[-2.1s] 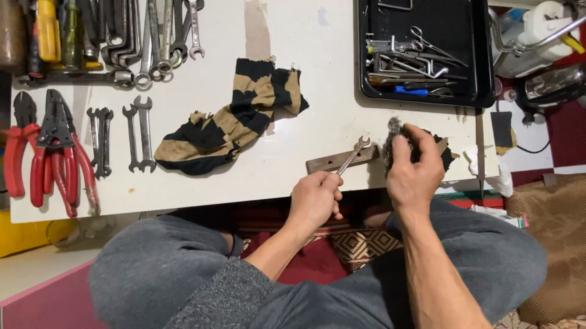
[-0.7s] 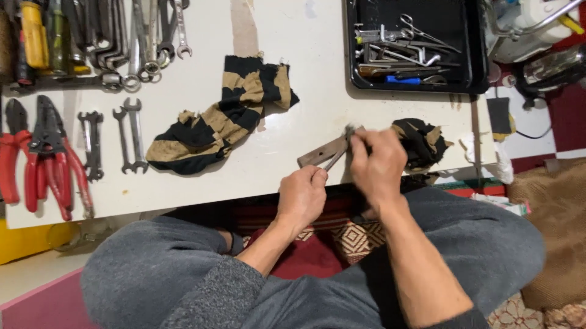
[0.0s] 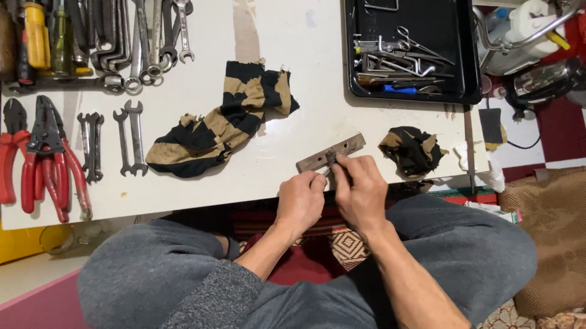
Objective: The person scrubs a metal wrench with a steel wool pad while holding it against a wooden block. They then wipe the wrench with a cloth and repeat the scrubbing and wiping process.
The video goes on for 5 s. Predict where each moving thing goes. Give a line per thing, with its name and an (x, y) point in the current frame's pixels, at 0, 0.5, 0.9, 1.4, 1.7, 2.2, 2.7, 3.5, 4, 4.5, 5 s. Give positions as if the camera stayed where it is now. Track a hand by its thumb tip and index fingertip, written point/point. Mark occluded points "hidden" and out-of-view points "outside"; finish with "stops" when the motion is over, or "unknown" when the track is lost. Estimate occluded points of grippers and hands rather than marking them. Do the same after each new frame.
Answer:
small silver open-end wrench: (326, 173) (330, 146) (315, 137) (309, 134) (303, 136) (327, 138) (355, 127) (347, 160) (354, 166) (363, 151) (370, 137)
steel wool pad: (333, 160) (396, 140) (364, 162) (365, 135) (322, 113) (318, 100) stops
bunched black and tan cloth: (412, 151) (412, 151) (412, 151) (412, 151) (412, 151) (398, 145) (351, 163) (378, 142) (390, 154) (408, 157) (357, 171)
flat wooden block with holes: (330, 154) (315, 161) stops
left hand: (318, 178)/(322, 185) (312, 166)/(319, 172) (301, 160)/(309, 162) (301, 157)/(309, 161) (296, 156)/(306, 159) (314, 162)/(322, 163) (325, 168)/(338, 168) (341, 170)/(349, 176) (344, 174)/(352, 178) (343, 170)/(353, 175) (336, 173)/(347, 188)
right hand: (333, 166)/(335, 160) (393, 139)/(404, 127) (362, 168)/(364, 151) (357, 137)/(372, 120) (330, 101)/(350, 89) (396, 157)/(406, 137) (355, 172)/(349, 148) (377, 143)/(380, 122) (382, 160)/(390, 121) (408, 167)/(414, 130) (362, 176)/(352, 143)

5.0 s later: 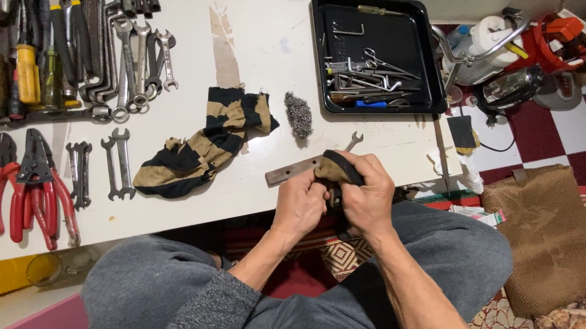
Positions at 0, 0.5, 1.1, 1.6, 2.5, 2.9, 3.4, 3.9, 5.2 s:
small silver open-end wrench: (350, 146) (351, 145) (347, 153) (349, 137) (343, 144) (347, 142) (339, 153) (343, 154) (334, 150)
bunched black and tan cloth: (337, 175) (338, 178) (383, 140) (399, 125) (397, 136) (409, 132) (375, 160) (378, 158) (367, 157)
left hand: (321, 182)/(333, 195) (321, 179)/(336, 189) (331, 171)/(341, 174) (326, 149)/(333, 156) (322, 145)/(326, 160) (320, 144)/(324, 158) (322, 150)/(327, 161) (328, 152)/(332, 162) (318, 151)/(324, 160)
right hand: (346, 184)/(334, 153) (351, 187)/(337, 156) (386, 143)/(384, 111) (402, 112)/(406, 106) (393, 136)/(381, 105) (413, 131)/(389, 103) (382, 167)/(354, 139) (372, 172)/(365, 137) (374, 161)/(356, 135)

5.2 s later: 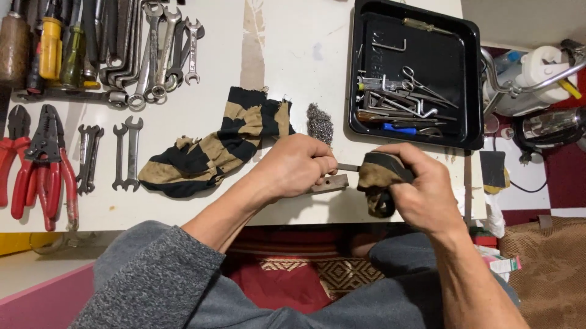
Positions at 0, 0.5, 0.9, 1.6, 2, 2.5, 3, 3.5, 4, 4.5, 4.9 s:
small silver open-end wrench: (348, 167) (364, 142) (395, 129) (379, 141) (368, 149) (368, 154) (368, 159) (377, 167) (377, 166) (325, 187) (319, 169)
bunched black and tan cloth: (383, 181) (421, 161) (369, 170) (385, 149) (453, 143) (454, 143) (425, 149) (424, 152) (447, 146) (454, 160) (417, 182)
left hand: (330, 165)/(336, 175) (337, 158)/(346, 163) (347, 169)/(359, 178) (351, 169)/(360, 175) (345, 167)/(353, 176) (345, 169)/(352, 179) (342, 170)/(352, 177) (357, 177)/(367, 188) (352, 181)/(360, 192) (308, 202)/(317, 211) (300, 185)/(306, 185)
right hand: (390, 183)/(374, 153) (446, 144)/(434, 130) (366, 159)/(366, 157) (380, 149)/(411, 112) (483, 136)/(479, 125) (486, 137)/(479, 125) (422, 147)/(433, 113) (416, 146)/(433, 131) (455, 145)/(461, 119) (448, 159)/(464, 155) (413, 186)/(420, 163)

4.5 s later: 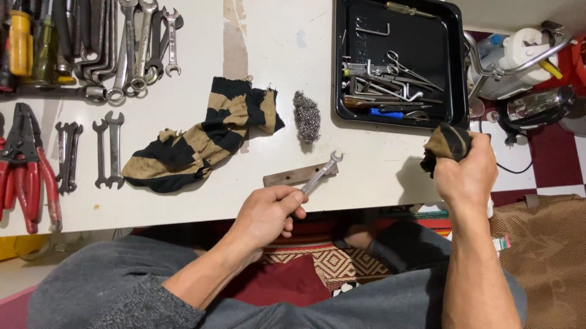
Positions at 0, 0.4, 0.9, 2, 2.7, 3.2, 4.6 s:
small silver open-end wrench: (316, 179) (309, 161) (277, 161) (288, 157) (297, 168) (299, 173) (301, 178)
steel wool pad: (307, 118) (307, 118) (307, 118) (307, 118) (307, 118) (315, 107) (313, 158)
bunched black and tan cloth: (446, 147) (407, 172) (381, 155) (430, 141) (421, 153) stops
left hand: (298, 195)/(309, 204) (290, 179)/(296, 178) (262, 175)/(264, 176) (275, 178)/(278, 178) (283, 187)/(290, 190) (285, 190)/(289, 191) (296, 189)/(303, 194)
right hand: (440, 147)/(455, 142) (405, 175)/(412, 151) (381, 160)/(397, 132) (427, 150)/(442, 127) (320, 114)/(330, 88) (320, 115)/(327, 94) (312, 164)/(316, 165)

